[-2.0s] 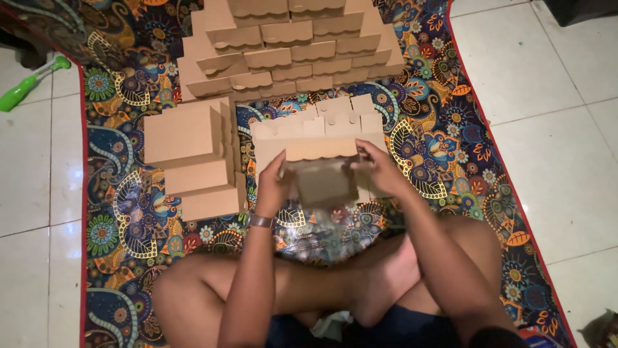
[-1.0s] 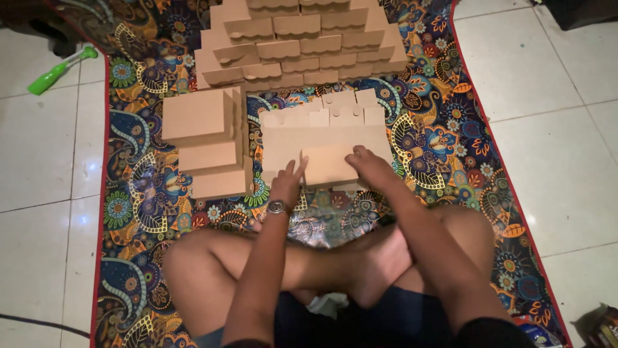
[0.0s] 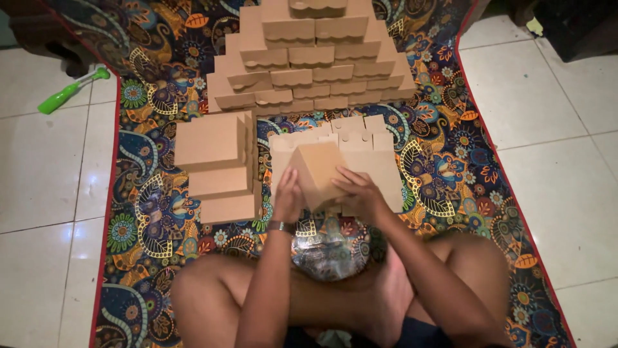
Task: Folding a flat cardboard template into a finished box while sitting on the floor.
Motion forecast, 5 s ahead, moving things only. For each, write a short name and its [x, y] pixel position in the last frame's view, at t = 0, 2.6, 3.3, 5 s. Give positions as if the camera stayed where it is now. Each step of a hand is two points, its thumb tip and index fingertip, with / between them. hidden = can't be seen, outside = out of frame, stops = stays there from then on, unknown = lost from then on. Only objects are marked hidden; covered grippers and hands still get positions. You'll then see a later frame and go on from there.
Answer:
folded brown cardboard box: [319, 173] outside stops
left hand: [291, 169]/[291, 163] [329, 189]/[321, 171] [329, 210]/[320, 179] [311, 195]/[323, 189]

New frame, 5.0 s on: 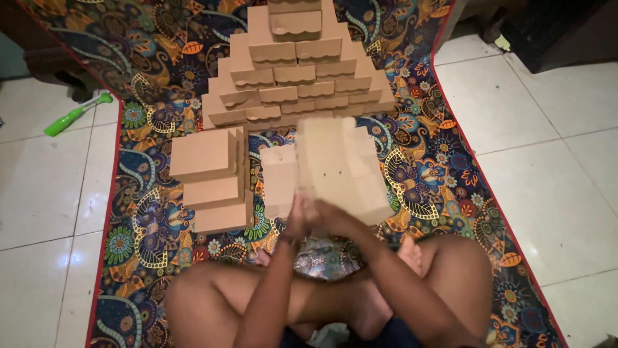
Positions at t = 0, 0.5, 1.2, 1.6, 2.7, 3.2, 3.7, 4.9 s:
flat cardboard box template: [334, 172] [329, 186] [322, 179] [323, 181] [322, 177] [324, 181] stops
left hand: [301, 198]/[313, 192] [304, 201]/[294, 197] [337, 221]/[335, 205] [339, 222]/[336, 205] [309, 206]/[309, 195] [309, 227]/[306, 221] [313, 228]/[310, 229] [312, 235]/[304, 199]
right hand: [316, 213]/[314, 204] [362, 207]/[376, 201] [349, 197]/[345, 190] [353, 196]/[354, 197] [333, 213]/[326, 209] [334, 230]/[328, 211] [322, 227]/[328, 210] [327, 228]/[329, 206]

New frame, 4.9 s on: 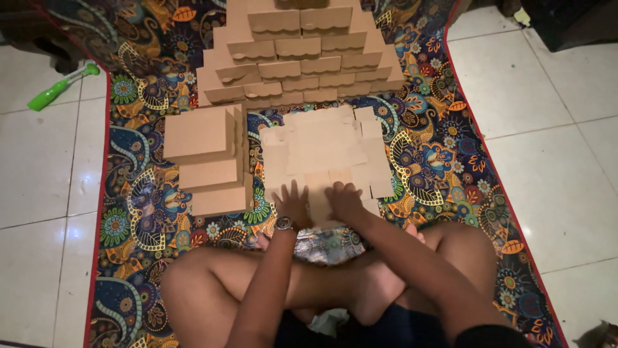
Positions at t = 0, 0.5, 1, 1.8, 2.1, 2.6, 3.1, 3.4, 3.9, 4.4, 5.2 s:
flat cardboard box template: [326, 168] [324, 167] [322, 166] [323, 167] [323, 168] [326, 173] [329, 175] [324, 180] [327, 180] [331, 194] [329, 197]
left hand: [313, 222]/[305, 185] [334, 221]/[330, 190] [337, 206]/[329, 180] [335, 215]/[334, 192] [335, 217]/[334, 194] [316, 186]/[306, 177] [302, 179]/[288, 170] [308, 178]/[305, 176] [333, 188]/[315, 178] [308, 161]/[283, 155] [324, 168]/[312, 161]
right hand: [329, 216]/[330, 192] [357, 207]/[355, 194] [344, 201]/[340, 199] [351, 206]/[344, 195] [355, 213]/[346, 203] [357, 190]/[363, 184] [357, 173]/[360, 166] [344, 182]/[341, 173] [340, 188]/[349, 180] [365, 173]/[370, 164] [343, 160]/[340, 162]

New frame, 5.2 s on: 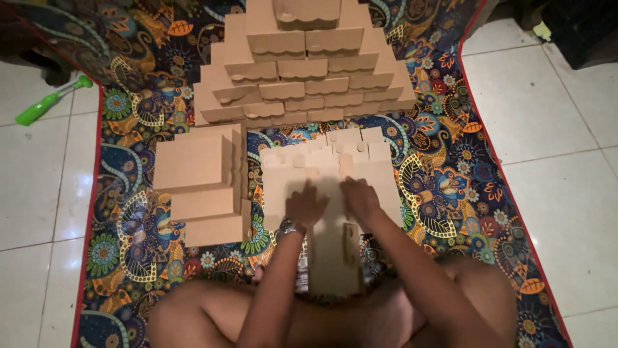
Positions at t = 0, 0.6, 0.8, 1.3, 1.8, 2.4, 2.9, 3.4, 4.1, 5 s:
flat cardboard box template: [331, 227] [331, 225] [332, 227] [328, 221] [330, 223] [333, 220] [333, 222] [336, 224] [328, 229] [322, 239]
left hand: [326, 197]/[314, 187] [328, 194]/[312, 180] [329, 195]/[313, 181] [293, 178]/[280, 172] [307, 180]/[305, 174] [312, 175]/[308, 169] [311, 183]/[308, 170] [317, 198]/[302, 190] [317, 238]/[320, 226] [304, 283]/[312, 261]
right hand: [347, 190]/[343, 190] [347, 187]/[340, 180] [345, 181]/[340, 179] [347, 175]/[344, 165] [337, 182]/[339, 166] [349, 165]/[349, 167] [338, 154]/[346, 165] [361, 194]/[366, 183] [345, 239]/[337, 228] [346, 278]/[338, 268]

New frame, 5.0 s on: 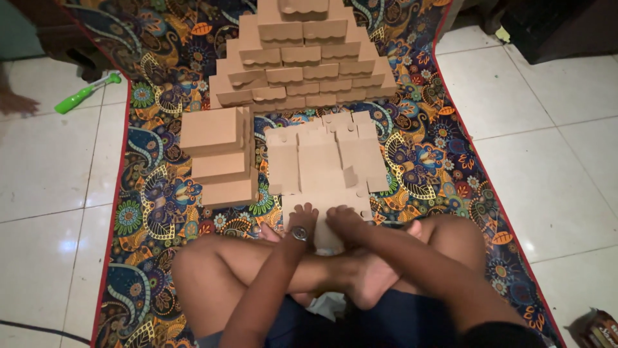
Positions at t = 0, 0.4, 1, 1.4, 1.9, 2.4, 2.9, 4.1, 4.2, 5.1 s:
flat cardboard box template: [323, 195] [323, 187] [318, 187] [320, 190] [318, 178] [327, 173] [327, 171] [336, 194] stops
left hand: [307, 235]/[313, 216] [313, 227]/[311, 223] [310, 211]/[313, 200] [311, 232]/[319, 205] [309, 211]/[307, 214] [309, 190]/[311, 176] [314, 193]/[306, 174] [321, 176]/[313, 174] [315, 171]/[298, 156] [312, 169]/[315, 165]
right hand: [344, 227]/[337, 219] [341, 231]/[341, 225] [349, 213]/[332, 191] [343, 222]/[330, 205] [335, 204]/[340, 203] [343, 178]/[339, 172] [341, 188]/[343, 168] [349, 161]/[353, 158] [353, 157]/[353, 156] [347, 162]/[345, 158]

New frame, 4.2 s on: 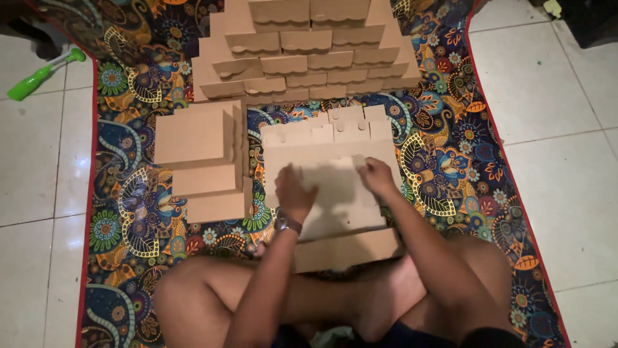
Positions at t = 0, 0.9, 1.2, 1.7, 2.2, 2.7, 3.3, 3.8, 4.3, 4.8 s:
flat cardboard box template: [341, 213] [342, 219] [335, 209] [334, 208] [333, 210] [344, 218] [331, 205] [336, 192] [344, 173] [339, 172]
left hand: [317, 186]/[298, 168] [314, 184]/[317, 179] [301, 176]/[308, 169] [317, 196]/[324, 189] [313, 199]/[321, 190] [312, 192]/[312, 188] [303, 223]/[287, 221] [303, 217]/[295, 213] [309, 201]/[301, 190] [320, 206]/[306, 193]
right hand: [361, 169]/[361, 167] [354, 180]/[352, 173] [356, 169]/[358, 167] [345, 190]/[345, 186] [324, 190]/[326, 172] [373, 176]/[382, 173] [318, 265]/[317, 256] [322, 256]/[318, 248] [332, 212]/[337, 213] [324, 217]/[327, 209]

